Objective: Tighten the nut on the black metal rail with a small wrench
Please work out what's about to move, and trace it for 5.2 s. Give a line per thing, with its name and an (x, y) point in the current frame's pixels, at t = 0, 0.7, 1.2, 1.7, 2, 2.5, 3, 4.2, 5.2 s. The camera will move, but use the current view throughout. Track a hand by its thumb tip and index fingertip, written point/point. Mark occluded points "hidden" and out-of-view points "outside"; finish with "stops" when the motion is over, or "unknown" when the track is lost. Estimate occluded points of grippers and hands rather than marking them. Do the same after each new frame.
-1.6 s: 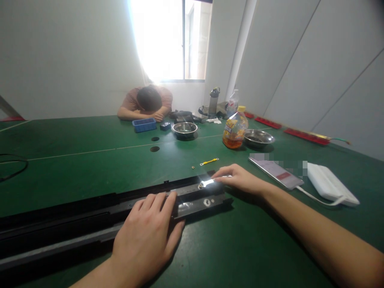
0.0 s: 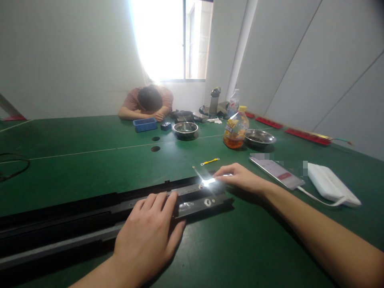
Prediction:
right hand: (214, 180)/(212, 181) (215, 179)/(213, 180) (215, 180)/(212, 181) (216, 178)/(213, 180) (216, 176)/(213, 178) (216, 174)/(214, 179) (215, 173)/(217, 179) (222, 167)/(229, 177) (222, 166)/(228, 177)

